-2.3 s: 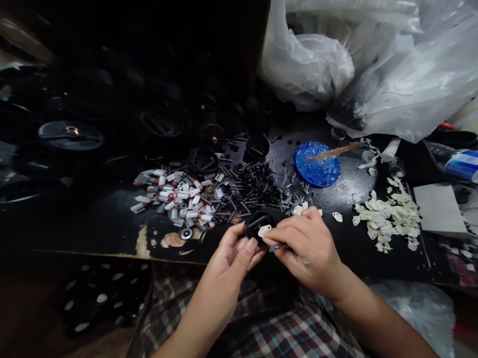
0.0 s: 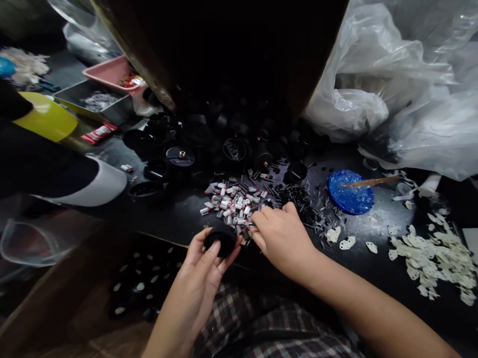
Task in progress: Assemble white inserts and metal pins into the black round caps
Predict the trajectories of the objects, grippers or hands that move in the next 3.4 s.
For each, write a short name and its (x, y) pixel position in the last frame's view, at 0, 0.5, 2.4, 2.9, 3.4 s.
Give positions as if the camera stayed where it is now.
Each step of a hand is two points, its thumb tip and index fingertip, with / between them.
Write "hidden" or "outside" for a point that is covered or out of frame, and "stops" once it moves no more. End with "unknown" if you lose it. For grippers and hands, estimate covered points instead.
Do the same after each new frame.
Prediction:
black round cap: (220, 240) (235, 235) hidden hidden hidden
small metal hand tool: (287, 240) (276, 234) (322, 236) (456, 211) (399, 238)
left hand: (219, 237)/(219, 226) (233, 234)/(238, 225) unknown
right hand: (254, 227)/(256, 228) (260, 236)/(258, 234) (306, 240)/(306, 232) (452, 208)/(430, 210) (379, 234)/(377, 230)

